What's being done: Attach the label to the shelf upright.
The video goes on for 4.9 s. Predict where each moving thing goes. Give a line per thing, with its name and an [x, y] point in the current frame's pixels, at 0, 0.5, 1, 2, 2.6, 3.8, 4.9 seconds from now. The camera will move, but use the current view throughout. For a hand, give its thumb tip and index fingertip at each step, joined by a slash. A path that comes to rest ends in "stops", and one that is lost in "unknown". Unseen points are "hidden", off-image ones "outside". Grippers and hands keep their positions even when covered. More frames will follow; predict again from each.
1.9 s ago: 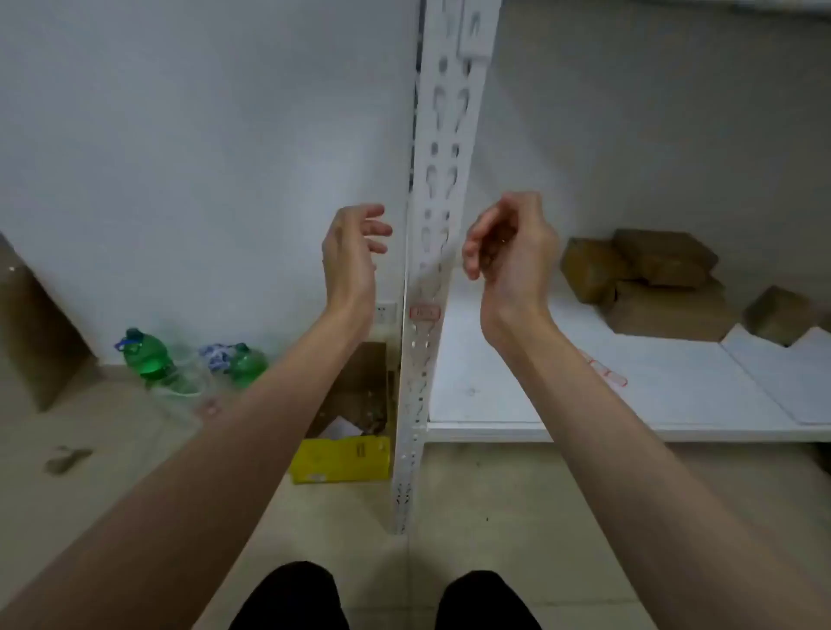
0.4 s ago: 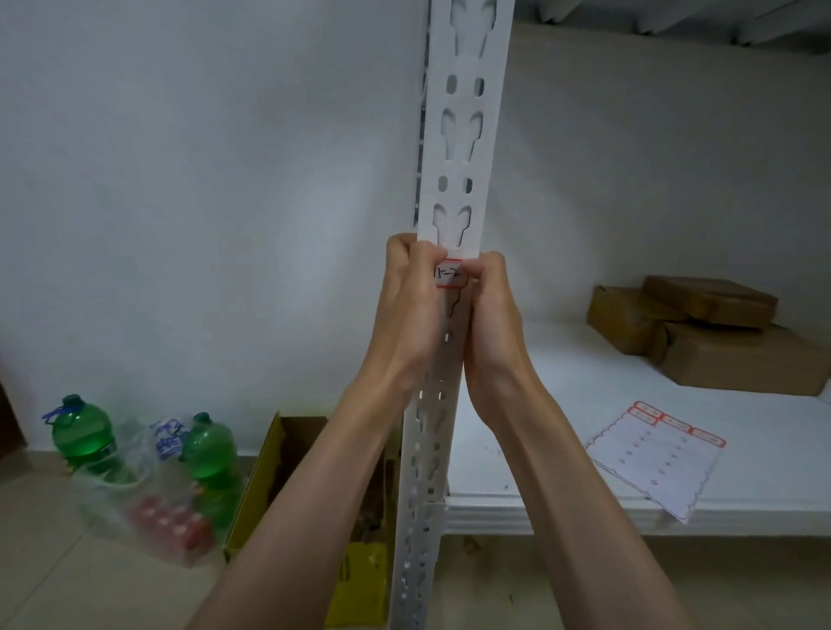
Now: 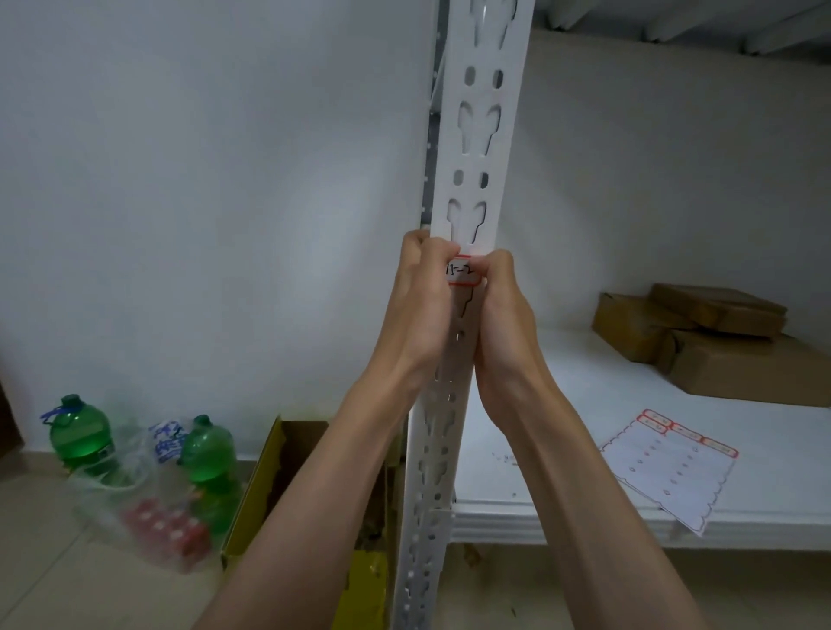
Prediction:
left hand: [454, 240]/[456, 263] [456, 240]/[460, 257] [461, 244]/[467, 249] [459, 241]/[469, 243] [459, 242]/[466, 246] stops

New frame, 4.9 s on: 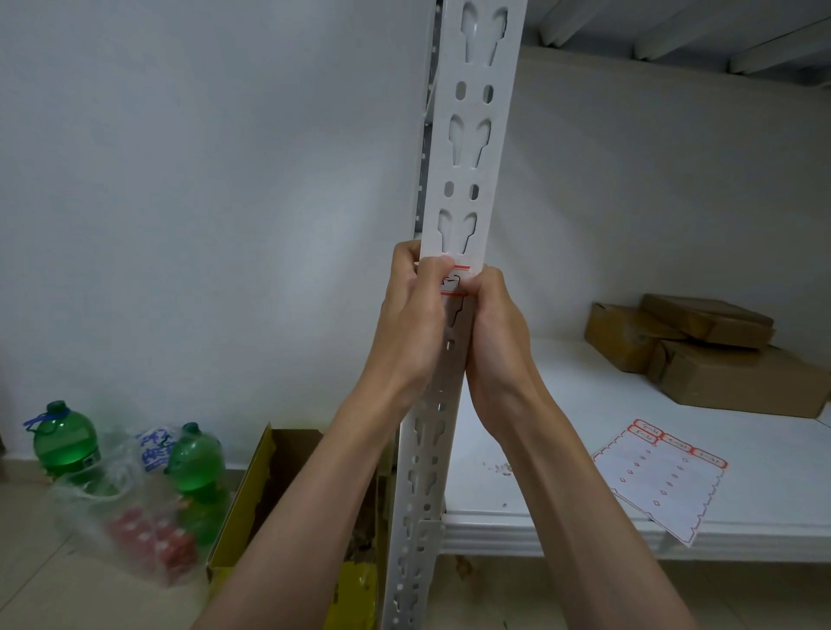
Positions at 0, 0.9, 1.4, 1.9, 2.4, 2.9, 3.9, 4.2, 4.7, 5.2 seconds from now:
left hand: [450, 253]/[454, 259] [424, 238]/[445, 272] [428, 239]/[454, 267] [428, 239]/[451, 264] [429, 240]/[455, 263] [432, 236]/[457, 259] [437, 238]/[455, 264] stops

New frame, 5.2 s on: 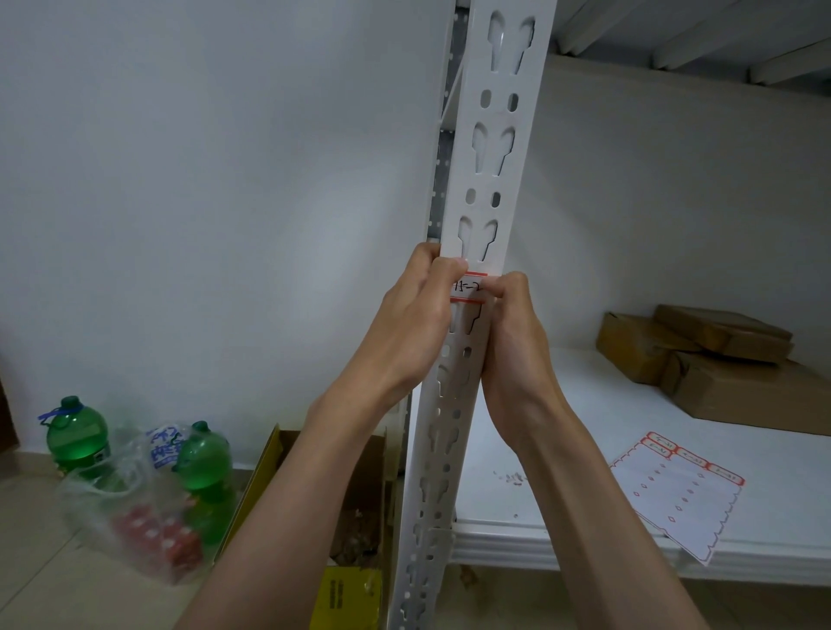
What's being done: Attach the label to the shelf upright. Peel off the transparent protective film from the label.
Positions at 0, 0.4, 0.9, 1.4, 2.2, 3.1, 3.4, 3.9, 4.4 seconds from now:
left hand: [459, 246]/[479, 262] [456, 245]/[478, 263] [456, 245]/[478, 264] [456, 247]/[476, 262] [453, 249]/[476, 254] [456, 250]/[468, 251] [446, 247]/[433, 231] [491, 271]/[489, 266] [482, 280]/[473, 259]
right hand: [477, 281]/[436, 285] [476, 284]/[441, 283] [475, 289]/[438, 283] [476, 290]/[440, 281] [473, 287]/[439, 280] [476, 300]/[447, 272] [531, 327]/[512, 324] [520, 445]/[514, 449] [528, 364]/[517, 354]

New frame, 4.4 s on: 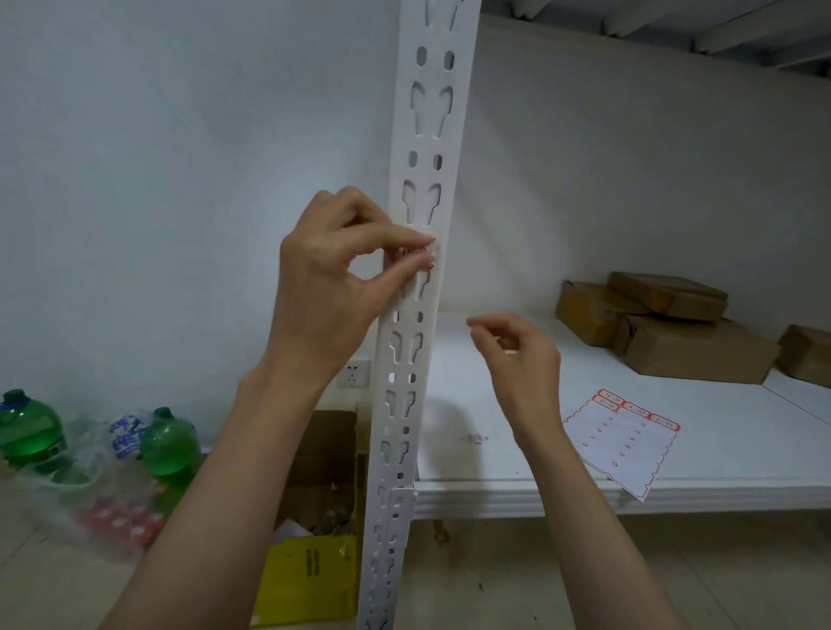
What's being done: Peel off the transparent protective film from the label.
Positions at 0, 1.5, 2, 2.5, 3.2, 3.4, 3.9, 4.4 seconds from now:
left hand: [427, 244]/[418, 224] [526, 311]/[534, 325] [494, 413]/[491, 406] [496, 390]/[512, 394] [498, 293]/[506, 280] [394, 228]/[385, 203] [412, 232]/[431, 226] [411, 235]/[429, 223]
right hand: [482, 329]/[471, 320] [535, 339]/[528, 327] [517, 382]/[510, 373] [530, 358]/[526, 352] [500, 292]/[488, 262] [466, 247]/[448, 226] [418, 245]/[391, 240] [418, 248]/[393, 243]

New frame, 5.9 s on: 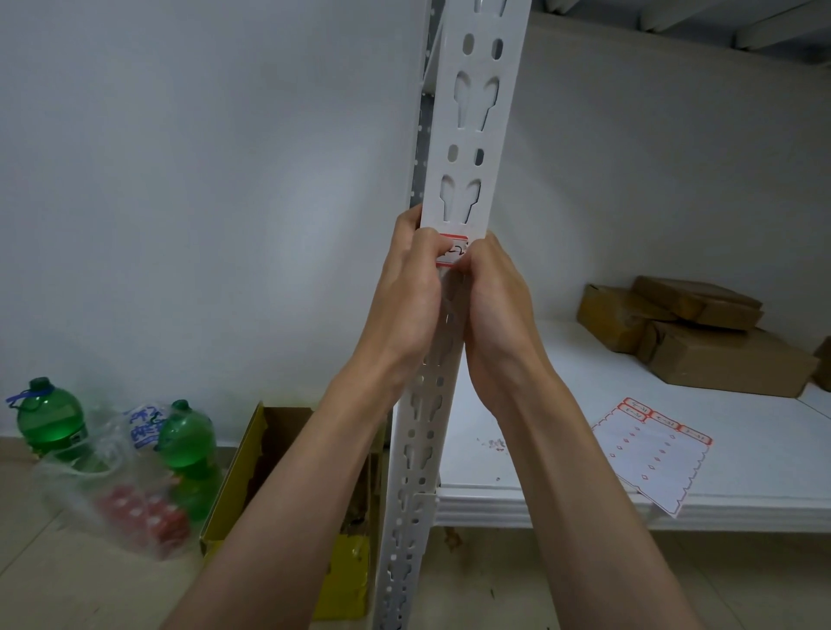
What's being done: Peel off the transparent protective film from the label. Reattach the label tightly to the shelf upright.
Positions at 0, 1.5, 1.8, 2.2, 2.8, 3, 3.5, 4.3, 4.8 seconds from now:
small torn scrap of label film: hidden hidden hidden hidden hidden hidden [461, 242] [492, 224] [511, 277]
left hand: [447, 235]/[462, 222] [462, 241]/[438, 193] [475, 239]/[438, 190] [486, 226]/[430, 173] [476, 231]/[432, 179] [463, 240]/[426, 172] [451, 232]/[419, 173] [453, 234]/[419, 177] [492, 259]/[489, 227]
right hand: [454, 258]/[429, 247] [479, 218]/[441, 209] [482, 214]/[440, 207] [481, 213]/[435, 200] [484, 223]/[447, 211] [487, 230]/[485, 216] [446, 238]/[475, 233] [516, 193]/[528, 195] [516, 273]/[518, 277]

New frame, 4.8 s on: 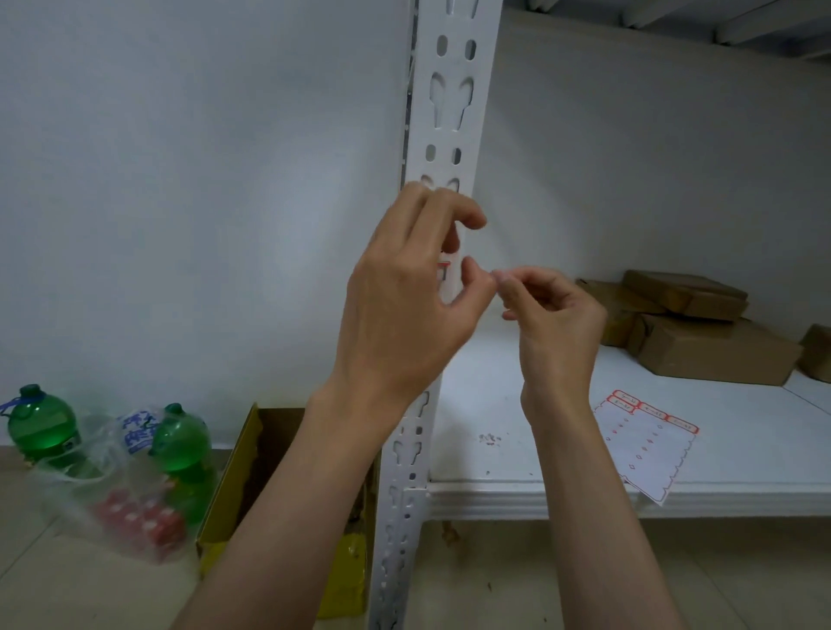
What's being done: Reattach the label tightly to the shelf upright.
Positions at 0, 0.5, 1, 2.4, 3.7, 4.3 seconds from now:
small torn scrap of label film: [495, 274] [496, 349] [497, 404] [507, 423] [511, 409] [526, 391]
left hand: [472, 258]/[468, 226] [525, 377]/[538, 369] [506, 424]/[494, 385] [503, 423]/[511, 431] [492, 409]/[504, 402] [519, 386]/[503, 403]
right hand: [499, 271]/[501, 275] [522, 386]/[516, 402] [502, 399]/[499, 402] [514, 424]/[521, 413] [532, 414]/[516, 405] [536, 376]/[530, 385]

